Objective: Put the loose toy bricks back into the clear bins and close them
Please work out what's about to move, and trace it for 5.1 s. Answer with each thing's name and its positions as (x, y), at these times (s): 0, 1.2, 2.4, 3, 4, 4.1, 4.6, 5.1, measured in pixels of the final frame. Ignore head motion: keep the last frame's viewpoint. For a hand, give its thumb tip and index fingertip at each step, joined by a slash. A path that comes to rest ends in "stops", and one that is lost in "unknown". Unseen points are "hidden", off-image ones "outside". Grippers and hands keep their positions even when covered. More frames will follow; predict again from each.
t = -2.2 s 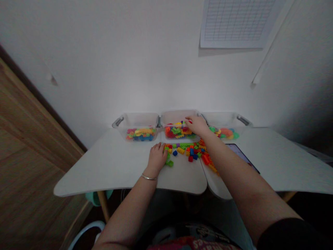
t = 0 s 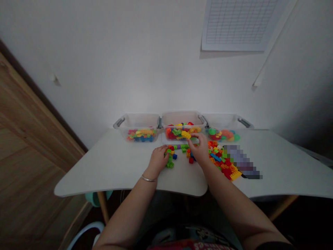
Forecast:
handful of small mixed toy bricks: (190, 154) (190, 154) (190, 154) (190, 154) (190, 154) (190, 154) (189, 152) (179, 152)
right hand: (190, 139)/(190, 137) (196, 118)/(194, 117) (181, 152)/(180, 149) (180, 154)/(179, 153) (195, 122)/(194, 122) (198, 123)/(197, 121) (186, 155)/(193, 146) (178, 157)/(179, 148)

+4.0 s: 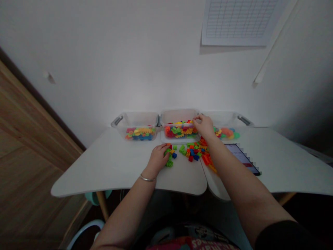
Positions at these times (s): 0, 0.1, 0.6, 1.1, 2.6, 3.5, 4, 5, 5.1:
orange toy brick: hidden hidden hidden (205, 161) hidden (199, 153) (197, 153) stops
handful of small mixed toy bricks: (191, 152) (191, 152) (188, 150) (178, 151) stops
right hand: (194, 120)/(193, 120) (197, 121)/(196, 119) (185, 154)/(192, 144) (177, 156)/(178, 146) (186, 145)/(184, 144) (197, 143)/(201, 137) (197, 143)/(202, 139) (172, 151)/(172, 142) (175, 149)/(175, 140)

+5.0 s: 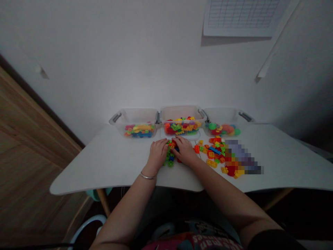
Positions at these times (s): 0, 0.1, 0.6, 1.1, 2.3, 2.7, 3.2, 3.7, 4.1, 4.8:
orange toy brick: (197, 149) (197, 149) (187, 147) (192, 138) hidden hidden hidden hidden hidden hidden
right hand: (172, 148)/(172, 139) (176, 147)/(175, 137) (183, 148)/(184, 143) (190, 139)/(190, 134) (195, 118)/(195, 112) (196, 146)/(201, 137) (192, 146)/(194, 141) (196, 147)/(198, 141) (192, 147)/(195, 142) (189, 144)/(190, 143)

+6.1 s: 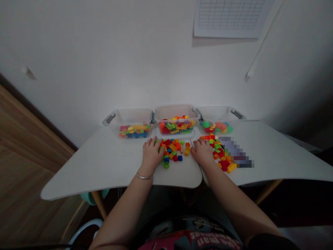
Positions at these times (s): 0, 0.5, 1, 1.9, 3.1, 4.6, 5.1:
right hand: (193, 147)/(195, 143) (194, 145)/(191, 144) (181, 142)/(178, 141) (202, 138)/(208, 135) (193, 139)/(194, 138) (195, 146)/(201, 137) (194, 147)/(200, 140)

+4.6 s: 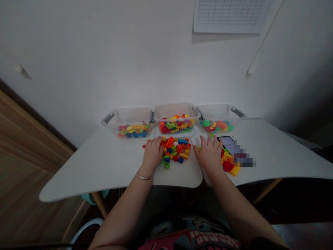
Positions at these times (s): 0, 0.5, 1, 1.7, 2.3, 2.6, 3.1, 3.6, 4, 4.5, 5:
handful of red and yellow toy bricks: (230, 165) (230, 165) (230, 165) (230, 165) (230, 165) (230, 165) (230, 165) (230, 165) (230, 165) (230, 165) (214, 152)
right hand: (195, 146)/(201, 137) (194, 146)/(201, 139) (192, 144)/(189, 141) (192, 143)/(193, 141) (185, 140)/(185, 138) (190, 137)/(189, 134) (200, 139)/(205, 134) (190, 138)/(190, 137) (206, 150)/(214, 141) (201, 146)/(208, 140) (212, 153)/(218, 143)

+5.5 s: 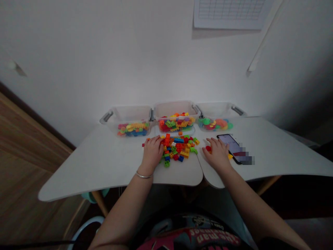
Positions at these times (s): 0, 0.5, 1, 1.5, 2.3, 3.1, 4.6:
small green toy brick: (223, 146) (223, 146) (214, 143) (206, 141) (207, 143) (189, 110) hidden
handful of red and yellow toy bricks: (216, 151) (209, 147) (203, 145) (200, 147) stops
right hand: (205, 147)/(207, 140) (194, 140)/(191, 136) (202, 145)/(205, 138) (207, 144)/(203, 136) (207, 146)/(203, 141) (190, 108)/(188, 108) (201, 140)/(202, 142)

